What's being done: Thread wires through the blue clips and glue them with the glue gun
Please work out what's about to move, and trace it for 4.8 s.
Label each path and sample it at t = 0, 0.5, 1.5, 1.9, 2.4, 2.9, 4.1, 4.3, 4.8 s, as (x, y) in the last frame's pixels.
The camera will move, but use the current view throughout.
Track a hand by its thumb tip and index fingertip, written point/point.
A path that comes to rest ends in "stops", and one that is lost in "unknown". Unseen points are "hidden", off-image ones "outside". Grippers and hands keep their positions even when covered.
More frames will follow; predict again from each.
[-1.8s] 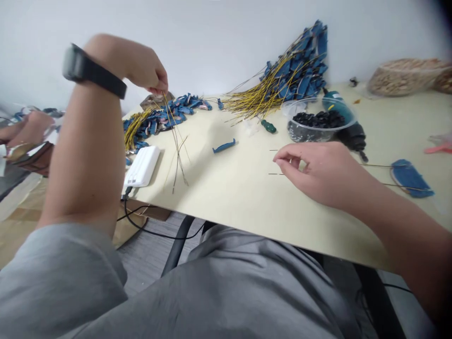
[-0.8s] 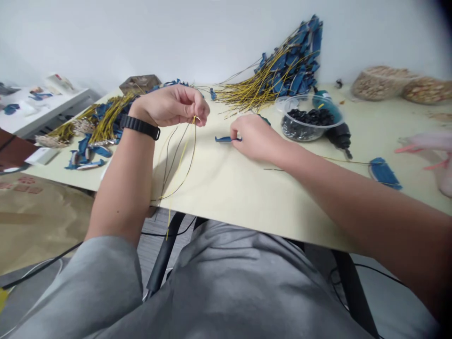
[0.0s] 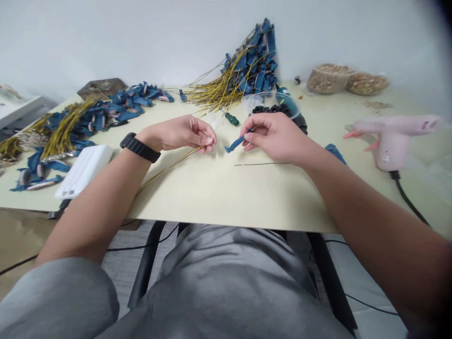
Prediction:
blue plastic clip: (236, 144) (231, 150) (229, 155) (231, 154) (230, 157) (233, 157) (231, 127) stops
yellow and black wire pair: (173, 164) (173, 164) (122, 150) hidden hidden hidden hidden hidden (186, 167)
left hand: (217, 152)/(212, 147) (213, 156)/(212, 153) (125, 94)/(127, 85) (181, 96)/(175, 100) (224, 164)/(215, 163) (234, 170)/(220, 167) (244, 143)/(231, 146) (247, 143)/(233, 145) (251, 143)/(232, 143)
right hand: (232, 137)/(241, 139) (233, 146)/(236, 146) (238, 151)/(237, 152) (235, 149)/(237, 149) (230, 149)/(235, 148) (228, 149)/(235, 148) (224, 132)/(240, 139) stops

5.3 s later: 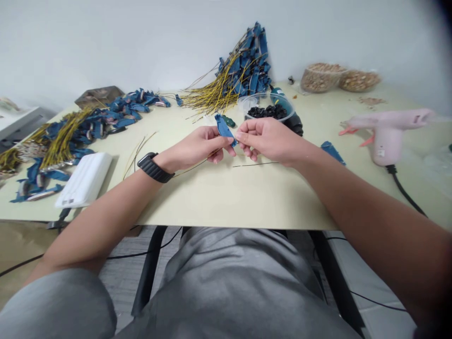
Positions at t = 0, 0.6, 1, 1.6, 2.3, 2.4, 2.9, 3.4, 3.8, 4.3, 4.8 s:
blue plastic clip: (224, 129) (223, 129) (223, 127) (226, 128) (225, 122) (224, 122) (223, 119) (221, 118) (219, 115) (222, 120) (228, 122)
yellow and black wire pair: (191, 169) (183, 172) (184, 173) (186, 174) (188, 174) (187, 174) (185, 175) (175, 191) (187, 187) (197, 182) (242, 190)
left hand: (235, 142)/(231, 148) (230, 141)/(230, 148) (229, 140)/(231, 149) (232, 145)/(232, 153) (246, 138)/(233, 139) (247, 139)/(233, 140) (247, 130)/(231, 131) (231, 126)/(220, 124) (234, 125)/(224, 122) (238, 129)/(224, 128) (246, 137)/(235, 131)
right hand: (230, 137)/(236, 143) (228, 134)/(235, 141) (227, 134)/(237, 140) (227, 142)/(238, 142) (229, 132)/(237, 135) (227, 133)/(235, 137) (228, 127)/(237, 133) (229, 124)/(237, 127) (220, 121)/(220, 135) (224, 101)/(223, 131) (230, 116)/(229, 129)

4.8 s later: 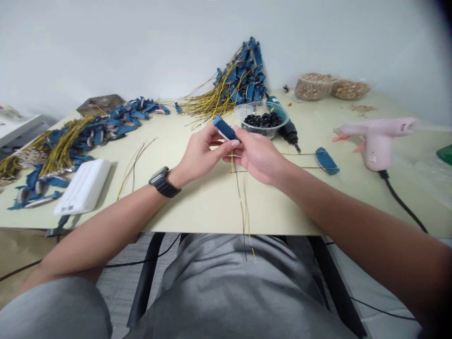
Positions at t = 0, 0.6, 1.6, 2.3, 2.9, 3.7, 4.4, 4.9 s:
blue plastic clip: (225, 130) (227, 135) (233, 143) (234, 140) (234, 140) (228, 129) stops
yellow and black wire pair: (239, 196) (251, 196) (261, 192) (264, 192) (265, 191) (264, 184) stops
left hand: (242, 145)/(232, 138) (235, 143)/(236, 133) (239, 172)/(242, 125) (243, 166)/(237, 129) (243, 165)/(238, 127) (227, 119)/(233, 121) (231, 138)/(232, 122) (239, 151)/(233, 121)
right hand: (227, 124)/(226, 137) (230, 123)/(231, 133) (229, 126)/(233, 126) (230, 133)/(234, 132) (233, 148)/(228, 130) (229, 135)/(232, 132) (229, 130)/(237, 129) (229, 126)/(245, 135)

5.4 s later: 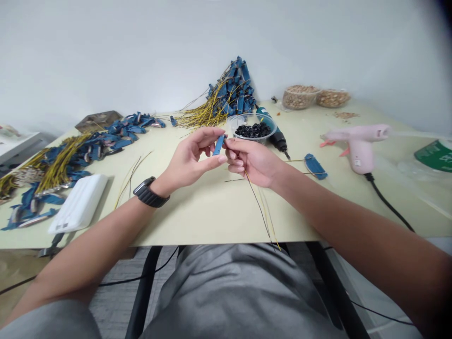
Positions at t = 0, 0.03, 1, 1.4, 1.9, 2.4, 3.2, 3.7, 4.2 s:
blue plastic clip: (219, 144) (219, 144) (213, 138) (212, 139) (210, 138) (211, 138) (226, 151) (227, 159) (228, 159)
yellow and black wire pair: (256, 195) (256, 195) (246, 194) (245, 195) (240, 195) (239, 193) (253, 202) (273, 199) (275, 200)
left hand: (230, 163)/(225, 136) (230, 163)/(225, 137) (208, 125)/(217, 133) (207, 121)/(216, 134) (205, 114)/(215, 134) (206, 118)/(216, 135) (234, 171)/(230, 141) (234, 184)/(228, 138) (238, 185)/(233, 145)
right hand: (220, 141)/(231, 149) (220, 141)/(230, 148) (220, 152)/(229, 156) (220, 152)/(229, 156) (221, 155)/(229, 159) (228, 154)/(236, 163) (224, 146)/(232, 152) (224, 151)/(232, 155) (227, 150)/(236, 154)

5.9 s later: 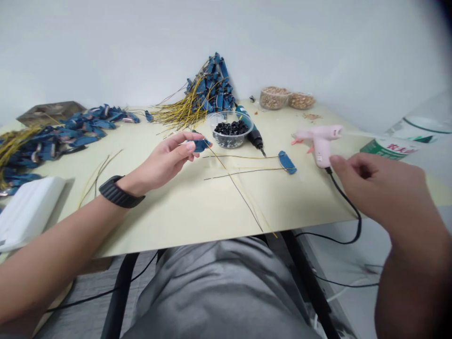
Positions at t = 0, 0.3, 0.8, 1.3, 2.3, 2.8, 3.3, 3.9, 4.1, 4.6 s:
blue plastic clip: (199, 146) (201, 150) (186, 140) (181, 141) (185, 148) stops
yellow and black wire pair: (239, 188) (224, 203) (209, 197) (198, 195) (199, 204) stops
pink glue gun: (321, 140) (322, 138) (332, 96) (237, 109) (224, 131) stops
left hand: (199, 141)/(203, 140) (189, 136)/(208, 146) (179, 123)/(197, 139) (171, 120)/(188, 142) (183, 133)/(189, 147) (181, 135)/(189, 146) (179, 139)/(189, 148) (178, 127)/(188, 147) stops
right hand: (331, 162)/(353, 178) (313, 153)/(318, 157) (305, 127)/(303, 134) (226, 133)/(227, 132) (219, 152)/(224, 153) (216, 156)/(228, 153) (218, 155)/(222, 151) (218, 156)/(230, 153) (219, 156)/(233, 154) (218, 157)/(234, 154)

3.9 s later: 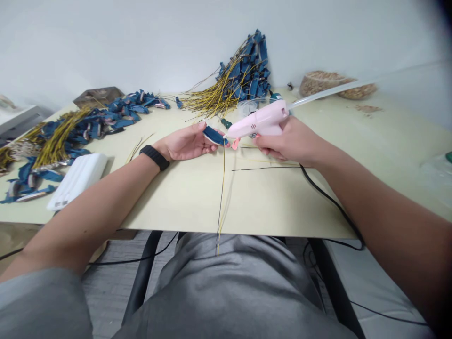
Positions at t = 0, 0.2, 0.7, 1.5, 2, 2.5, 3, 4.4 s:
left hand: (210, 114)/(217, 136) (211, 114)/(218, 135) (212, 114)/(220, 136) (212, 112)/(218, 135) (214, 117)/(219, 136) (212, 112)/(220, 136) (211, 112)/(220, 136) (205, 130)/(220, 137)

